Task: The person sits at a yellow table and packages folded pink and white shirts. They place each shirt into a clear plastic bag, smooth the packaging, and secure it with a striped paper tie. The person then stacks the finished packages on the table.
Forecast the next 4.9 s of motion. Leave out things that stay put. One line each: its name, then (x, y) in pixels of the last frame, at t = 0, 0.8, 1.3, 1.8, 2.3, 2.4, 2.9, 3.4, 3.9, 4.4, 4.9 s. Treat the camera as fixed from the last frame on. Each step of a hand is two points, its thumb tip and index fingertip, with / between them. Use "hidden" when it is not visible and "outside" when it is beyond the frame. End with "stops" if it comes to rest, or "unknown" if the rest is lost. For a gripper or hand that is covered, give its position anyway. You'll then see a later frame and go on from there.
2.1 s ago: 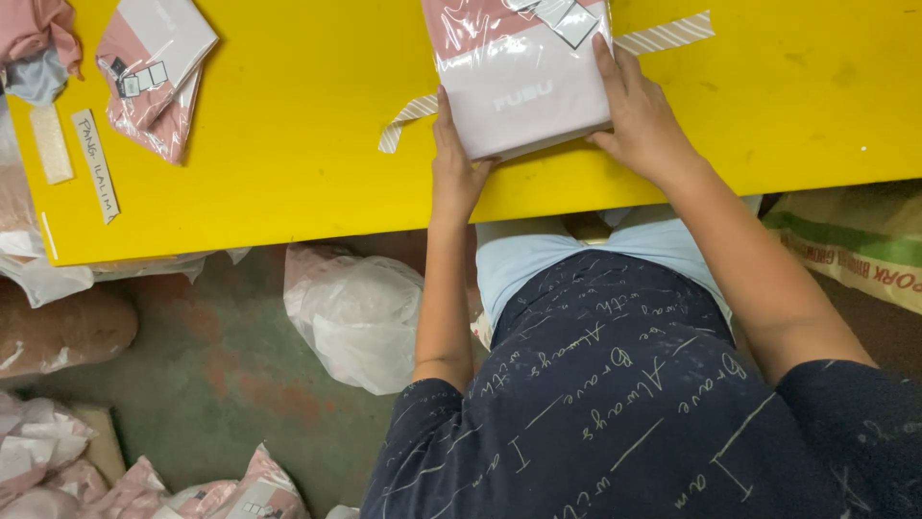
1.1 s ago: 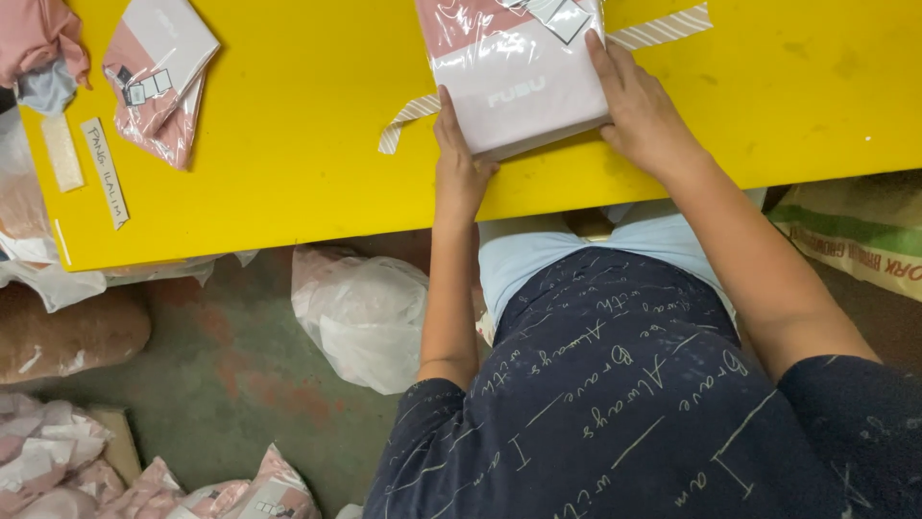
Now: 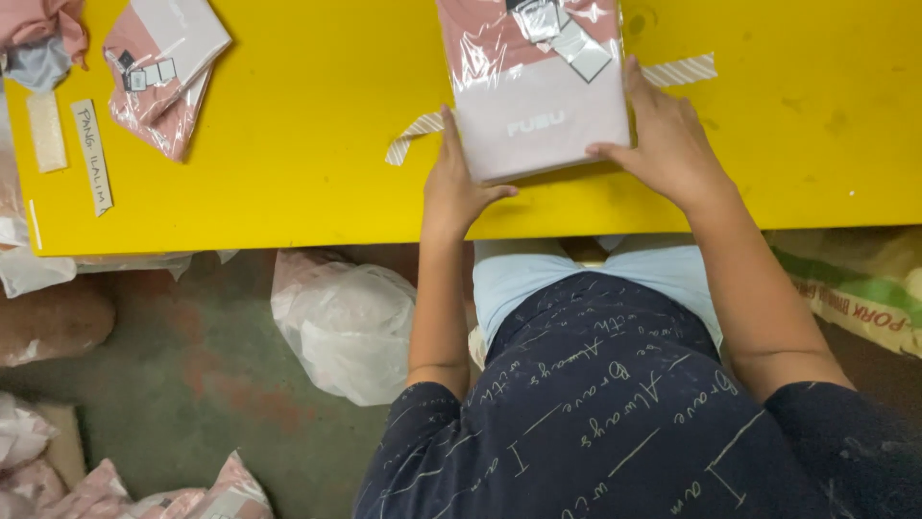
stack of bagged pink and white shirts: (534, 75) (527, 59) (528, 55) (530, 55) (532, 61) stops
left hand: (511, 184)/(443, 103) (512, 34)/outside (511, 37)/outside unknown
right hand: (589, 147)/(629, 54) (514, 30)/outside (514, 28)/outside (515, 29)/outside (515, 33)/outside (515, 33)/outside (518, 35)/outside stops

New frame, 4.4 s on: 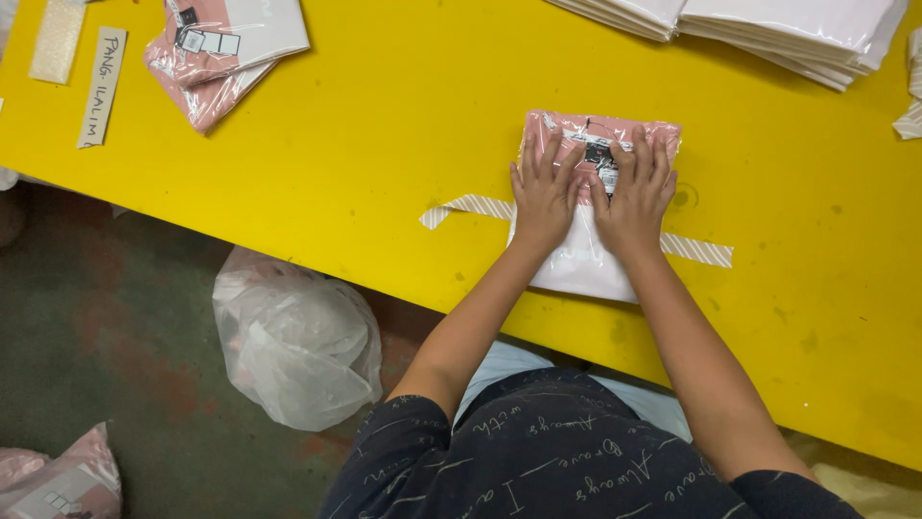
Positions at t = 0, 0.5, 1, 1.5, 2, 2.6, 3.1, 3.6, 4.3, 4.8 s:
striped tie strip: (497, 208) (497, 208) (497, 208) (497, 208) (497, 208) (489, 210) (490, 184) (552, 179) (612, 188) (613, 176)
left hand: (580, 176)/(585, 146) (579, 176)/(585, 146) (578, 176)/(585, 147) (577, 176)/(584, 147) (573, 175)/(570, 140) (439, 200)/(442, 199) (404, 142)/(409, 146) (546, 179)/(551, 176) (618, 172)/(625, 161) (601, 194)/(602, 187)
right hand: (594, 175)/(611, 151) (593, 175)/(611, 151) (593, 176)/(611, 151) (591, 176)/(610, 151) (588, 176)/(612, 141) (696, 240)/(704, 239) (720, 206)/(717, 219) (668, 187)/(661, 197) (615, 181)/(601, 189) (618, 177)/(609, 198)

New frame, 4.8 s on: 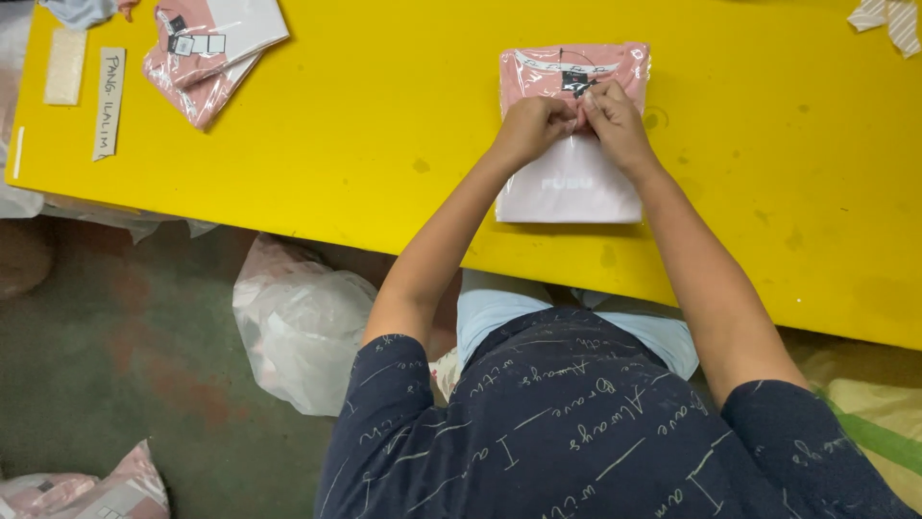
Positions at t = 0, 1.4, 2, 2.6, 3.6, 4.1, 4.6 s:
stack of bagged pink and white shirts: (572, 134) (591, 146) (592, 145) (593, 160) (600, 170) (595, 167) (599, 175)
striped tie strip: (581, 101) (606, 122) (601, 139) (591, 154) (598, 168) (580, 167) (582, 169)
left hand: (573, 124)/(574, 118) (580, 117)/(587, 125) (589, 126)/(572, 134) (587, 142)/(558, 153) (581, 164)/(572, 170) (573, 167)/(571, 170) (570, 147)/(565, 162)
right hand: (584, 98)/(579, 122) (627, 104)/(625, 132) (626, 107)/(629, 135) (610, 160)/(609, 155) (641, 168)/(624, 163) (572, 171)/(575, 168) (593, 167)/(593, 162)

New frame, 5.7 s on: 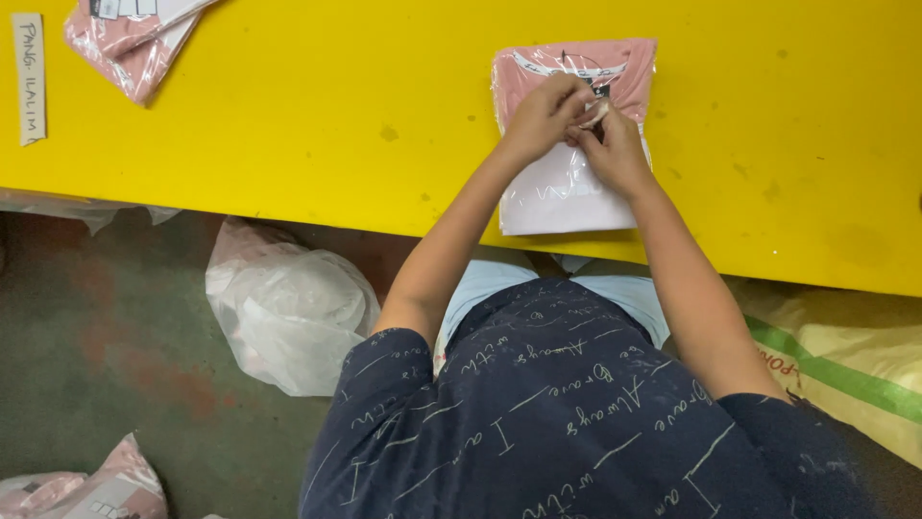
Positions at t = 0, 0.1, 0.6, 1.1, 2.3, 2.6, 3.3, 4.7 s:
stack of bagged pink and white shirts: (573, 138) (574, 138) (575, 139) (577, 136) (582, 132) (584, 134) (580, 169) outside
striped tie strip: (589, 121) (587, 125) (589, 126) (584, 137) (584, 123) (580, 129) (580, 167) hidden
left hand: (584, 103)/(583, 108) (566, 114)/(578, 103) (560, 144)/(569, 127) (569, 135)/(573, 120) (580, 118)/(581, 111) (566, 108)/(565, 101) (522, 175)/(513, 169) (464, 222)/(446, 200)
right hand: (574, 132)/(578, 122) (570, 129)/(582, 128) (574, 129)/(583, 129) (569, 145)/(582, 135) (578, 143)/(585, 138) (584, 143)/(591, 140) (611, 214)/(626, 193) outside

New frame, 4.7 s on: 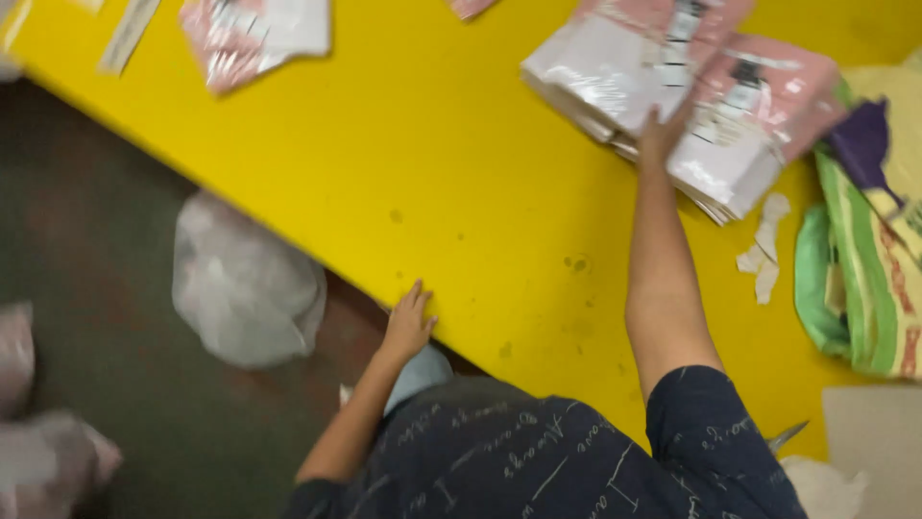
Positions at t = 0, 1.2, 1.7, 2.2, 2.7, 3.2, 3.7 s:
large translucent white plastic bag of shirts: (248, 281) (189, 276) (256, 266) (246, 227) (254, 235) stops
left hand: (434, 315)/(429, 290) (220, 337)/(189, 340) (247, 344)/(213, 315) (144, 241)/(122, 234) (149, 262)/(148, 262) (170, 276)/(133, 278) (169, 277)/(143, 272)
right hand: (659, 99)/(696, 96) (255, 279)/(258, 272) (304, 331)/(303, 327) (203, 212)/(207, 202) (248, 246)/(255, 242) (235, 214)/(241, 217) (231, 228)/(238, 232)

